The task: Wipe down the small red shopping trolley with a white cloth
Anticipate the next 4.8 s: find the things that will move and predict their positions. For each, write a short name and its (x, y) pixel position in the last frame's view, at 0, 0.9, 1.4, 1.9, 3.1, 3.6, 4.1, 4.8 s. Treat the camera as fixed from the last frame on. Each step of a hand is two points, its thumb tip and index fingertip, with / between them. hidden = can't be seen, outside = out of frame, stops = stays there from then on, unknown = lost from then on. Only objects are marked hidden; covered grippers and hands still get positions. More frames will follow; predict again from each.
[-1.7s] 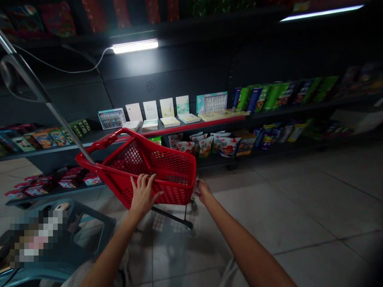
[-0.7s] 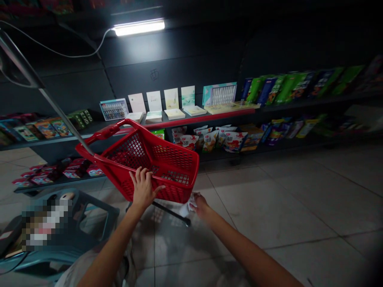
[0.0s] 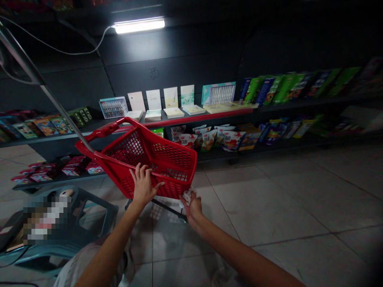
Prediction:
small red shopping trolley: (147, 162) (147, 162) (146, 172) (147, 180) (152, 184) (151, 184) (150, 184) (154, 180)
white cloth: (188, 196) (195, 187) (206, 165) (191, 169) (183, 171) (185, 160) (186, 178) (191, 193)
left hand: (162, 181)/(153, 171) (153, 180)/(152, 174) (140, 188)/(143, 184) (127, 188)/(132, 192) (123, 185)/(125, 166) (123, 185)/(125, 167) (123, 184)/(124, 165) (127, 179)/(127, 162)
right hand: (191, 191)/(192, 191) (196, 178)/(196, 180) (206, 162)/(207, 161) (186, 168)/(183, 164) (178, 166)/(178, 166) (180, 162)/(182, 155) (180, 179)/(179, 174) (187, 197)/(186, 193)

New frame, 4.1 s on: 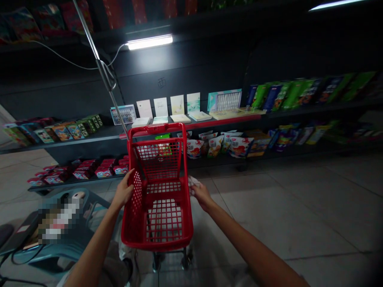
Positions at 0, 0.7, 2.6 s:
small red shopping trolley: (159, 188) (162, 185) (175, 179)
white cloth: (194, 183) (200, 199) (166, 169)
left hand: (133, 187)/(134, 169) (137, 182)/(137, 166) (151, 175)/(148, 160)
right hand: (188, 184)/(187, 179) (196, 202)/(194, 198) (164, 172)/(162, 169)

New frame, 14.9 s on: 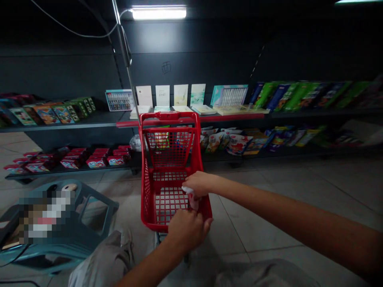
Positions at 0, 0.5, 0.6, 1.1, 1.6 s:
small red shopping trolley: (172, 174) (171, 172) (169, 171) (177, 164) (187, 166)
white cloth: (191, 196) (190, 155) (192, 150) (210, 149) (211, 173)
left hand: (210, 220)/(200, 221) (195, 231)/(180, 228) (188, 226)/(173, 227) (172, 210)/(176, 198) (176, 189)/(173, 195)
right hand: (196, 197)/(188, 192) (195, 154)/(188, 152) (196, 151)/(189, 147) (215, 152)/(215, 145) (208, 176)/(208, 168)

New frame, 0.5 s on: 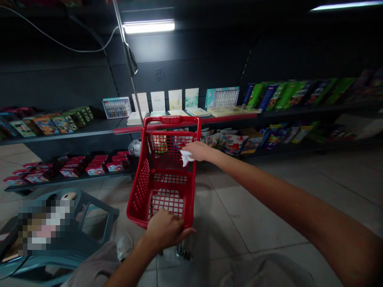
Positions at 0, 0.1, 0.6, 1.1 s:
small red shopping trolley: (168, 175) (166, 174) (173, 167) (183, 168)
white cloth: (186, 157) (187, 152) (205, 150) (207, 174)
left hand: (193, 231)/(179, 229) (185, 227)/(172, 229) (169, 211)/(174, 199) (172, 190)/(171, 197)
right hand: (191, 156)/(184, 154) (192, 152)/(185, 149) (209, 153)/(209, 147) (204, 177)/(204, 169)

